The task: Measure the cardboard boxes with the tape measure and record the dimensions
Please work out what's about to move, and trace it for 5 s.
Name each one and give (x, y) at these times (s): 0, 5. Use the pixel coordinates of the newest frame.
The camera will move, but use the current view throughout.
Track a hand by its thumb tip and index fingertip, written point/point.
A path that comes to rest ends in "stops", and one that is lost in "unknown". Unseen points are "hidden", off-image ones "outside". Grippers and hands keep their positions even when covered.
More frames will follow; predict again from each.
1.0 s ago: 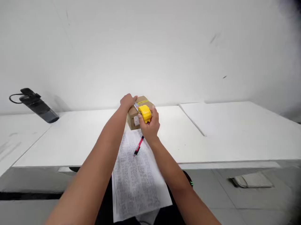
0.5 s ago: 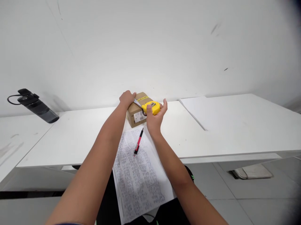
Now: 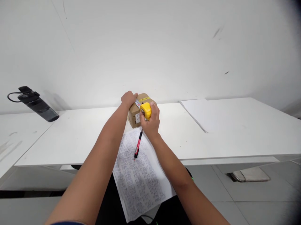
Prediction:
handwritten sheet of paper: (140, 173) (176, 210)
left hand: (137, 94)/(133, 99) (157, 197)/(156, 195)
right hand: (142, 113)/(151, 102) outside

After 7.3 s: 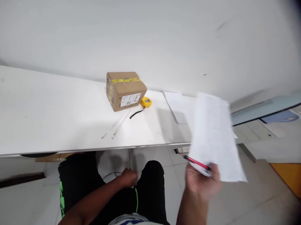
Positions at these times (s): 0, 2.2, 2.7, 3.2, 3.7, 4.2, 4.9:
handwritten sheet of paper: (215, 137) (205, 174) (205, 174) (205, 174) (198, 153) (166, 145) (168, 146)
red and black pen: (198, 163) (160, 137) (160, 137) (160, 137) (186, 129) hidden hidden
left hand: (136, 186)/(137, 183) (111, 178)/(112, 179) (110, 180)/(111, 181) (115, 184)/(117, 181) (160, 148)/(163, 144) (123, 128)/(128, 128) (142, 138)/(135, 123)

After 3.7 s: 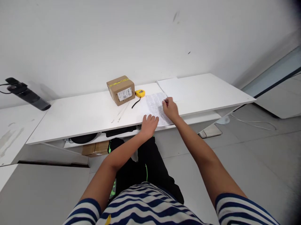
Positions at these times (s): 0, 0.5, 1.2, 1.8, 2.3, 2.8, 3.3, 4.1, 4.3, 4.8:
handwritten sheet of paper: (158, 109) (146, 113) (145, 113) (122, 120) (122, 118) (123, 120) (123, 120) (125, 121) (126, 122) (128, 122)
red and black pen: (166, 101) hidden hidden (167, 125) (137, 100) (139, 106) (140, 106) (141, 105) stops
left hand: (154, 122)/(158, 119) (125, 115)/(129, 114) (139, 118)/(134, 110) (132, 113)/(131, 108) (129, 107)/(128, 106) (128, 105)/(127, 106) stops
right hand: (163, 101)/(163, 101) (185, 148)/(188, 149) (174, 146)/(175, 145) (165, 121)/(177, 112) (137, 100)/(139, 103) (134, 104)/(137, 111) (135, 105)/(137, 111) (137, 105)/(138, 110) (137, 105)/(138, 111) (138, 105)/(141, 110)

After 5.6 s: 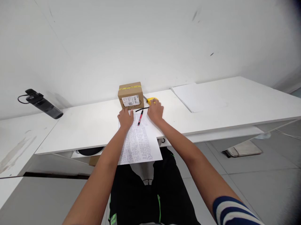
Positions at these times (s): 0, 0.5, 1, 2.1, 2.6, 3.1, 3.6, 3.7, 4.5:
yellow tape measure: (151, 100) (160, 96) (143, 84) hidden (133, 82) (141, 75) (122, 83) (123, 83) (166, 98)
small cardboard box with label and yellow tape: (131, 96) (131, 96) (131, 96) (131, 96) (121, 96) (113, 96) (113, 99) (115, 98) (115, 95)
right hand: (150, 107)/(149, 101) (157, 96)/(164, 94) (140, 85)/(142, 80) (130, 90)/(127, 89) (132, 86)/(128, 85) (140, 73)/(141, 66) (120, 83)/(122, 79) (122, 83)/(123, 79) (163, 103)/(160, 104)

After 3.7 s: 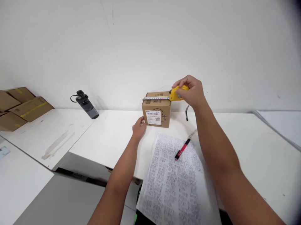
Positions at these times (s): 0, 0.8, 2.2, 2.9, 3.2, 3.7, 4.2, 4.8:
yellow tape measure: (178, 93) (273, 136) (227, 136) stops
handwritten sheet of paper: (177, 181) (177, 181) (183, 177) (181, 173) stops
red and black pen: (182, 149) (182, 149) (179, 134) (232, 160) (232, 161) (232, 162) (234, 162) (230, 157)
left hand: (145, 124)/(145, 117) (155, 118)/(150, 112) (177, 136)/(174, 130) stops
right hand: (177, 92)/(181, 88) (256, 140)/(245, 139) (197, 134)/(190, 131) (202, 150)/(214, 163) (203, 153)/(218, 165) (202, 151)/(220, 164) (203, 152)/(223, 165) (203, 151)/(223, 164)

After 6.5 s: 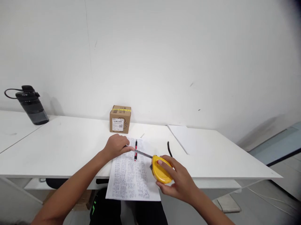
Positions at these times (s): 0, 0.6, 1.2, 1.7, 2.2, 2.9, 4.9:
yellow tape measure: (162, 169) hidden (156, 142) (129, 119) (128, 118) (127, 117) hidden

